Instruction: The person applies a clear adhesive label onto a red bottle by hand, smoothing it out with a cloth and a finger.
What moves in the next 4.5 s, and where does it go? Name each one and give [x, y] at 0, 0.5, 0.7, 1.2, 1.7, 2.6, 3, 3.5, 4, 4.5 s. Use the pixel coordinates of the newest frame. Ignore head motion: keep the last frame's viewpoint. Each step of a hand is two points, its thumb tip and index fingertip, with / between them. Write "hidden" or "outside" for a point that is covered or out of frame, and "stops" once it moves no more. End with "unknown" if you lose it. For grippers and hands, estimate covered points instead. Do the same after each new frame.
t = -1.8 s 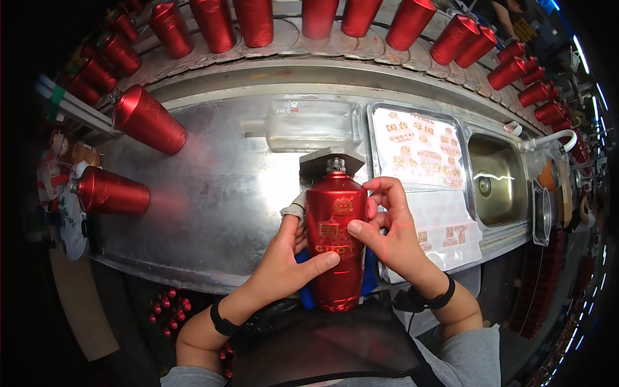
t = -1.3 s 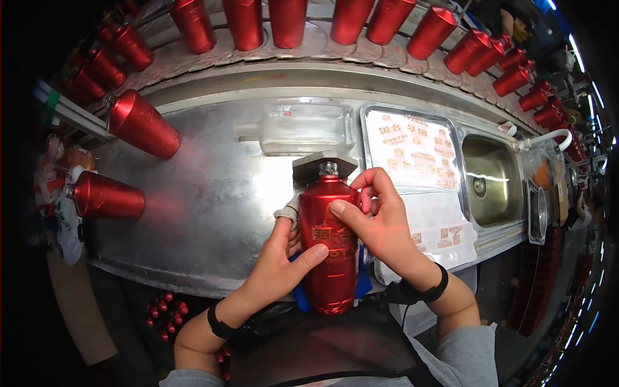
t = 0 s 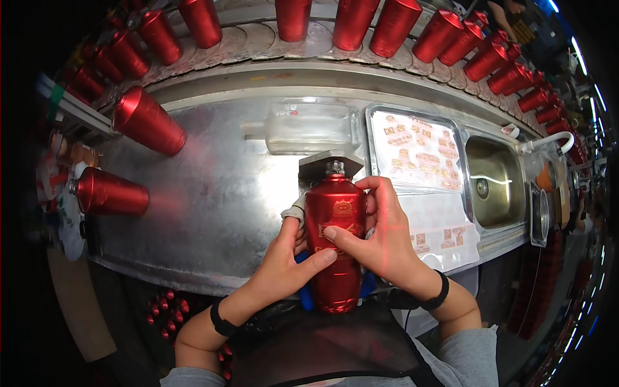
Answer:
left hand: [334, 254]/[315, 204] [329, 221]/[309, 179] [329, 209]/[315, 177] [325, 209]/[313, 175] [318, 236]/[305, 195] [329, 246]/[306, 195] [335, 226]/[300, 171] [341, 226]/[300, 173] [333, 251]/[303, 198] [337, 263]/[308, 203]
right hand: [332, 230]/[359, 189] [347, 224]/[359, 189] [344, 212]/[355, 189] [343, 208]/[353, 186] [344, 224]/[357, 187] [339, 233]/[358, 190] [353, 221]/[358, 187] [347, 227]/[359, 187] [347, 249]/[359, 201] [346, 251]/[360, 201]

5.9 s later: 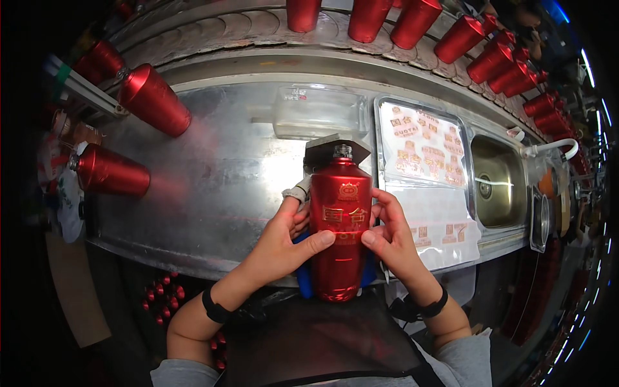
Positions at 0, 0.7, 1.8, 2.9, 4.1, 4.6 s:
blue smoothing cloth: hidden hidden hidden hidden [392, 167] [389, 203]
left hand: [333, 236]/[316, 184] [348, 234]/[324, 190] [335, 239]/[317, 186] [347, 241]/[319, 182] [346, 248]/[321, 197] [343, 251]/[319, 187]
right hand: [359, 235]/[370, 188] [355, 236]/[371, 193] [349, 241]/[371, 193] [365, 234]/[367, 199] [382, 168]/[389, 147] [382, 208]/[380, 191]

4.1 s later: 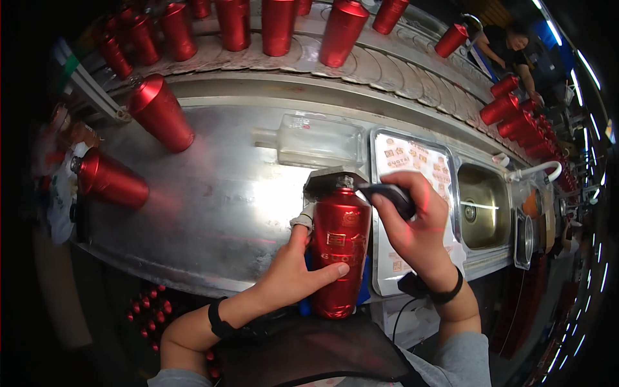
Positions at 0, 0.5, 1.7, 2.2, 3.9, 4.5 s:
blue smoothing cloth: [389, 197] [385, 227] [371, 252] [369, 252] [379, 250] [375, 260]
left hand: [344, 266]/[321, 220] [342, 269]/[321, 211] [327, 255]/[312, 215] [328, 246]/[310, 203] [327, 235]/[317, 200] [337, 235]/[320, 199]
right hand: [380, 198]/[387, 180] [378, 231]/[378, 217] [379, 242]/[386, 235] [354, 238]/[364, 234] [356, 238]/[373, 234] [355, 241]/[376, 231]

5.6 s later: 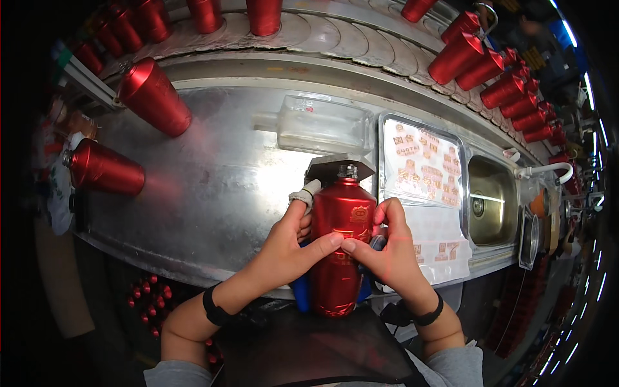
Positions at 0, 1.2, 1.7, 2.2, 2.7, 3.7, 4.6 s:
blue smoothing cloth: [378, 244] [379, 243] [377, 247] [367, 262] [368, 262] [371, 264] [382, 243]
left hand: [337, 235]/[319, 187] [335, 237]/[315, 185] [328, 266]/[331, 237] [324, 265]/[330, 236] [319, 265]/[326, 236] [349, 253]/[352, 231] [333, 245]/[338, 218]
right hand: [348, 241]/[379, 223] [347, 240]/[378, 225] [348, 238]/[377, 225] [352, 234]/[374, 223] [363, 228]/[370, 225] [367, 235]/[366, 226] [384, 244]/[391, 215]

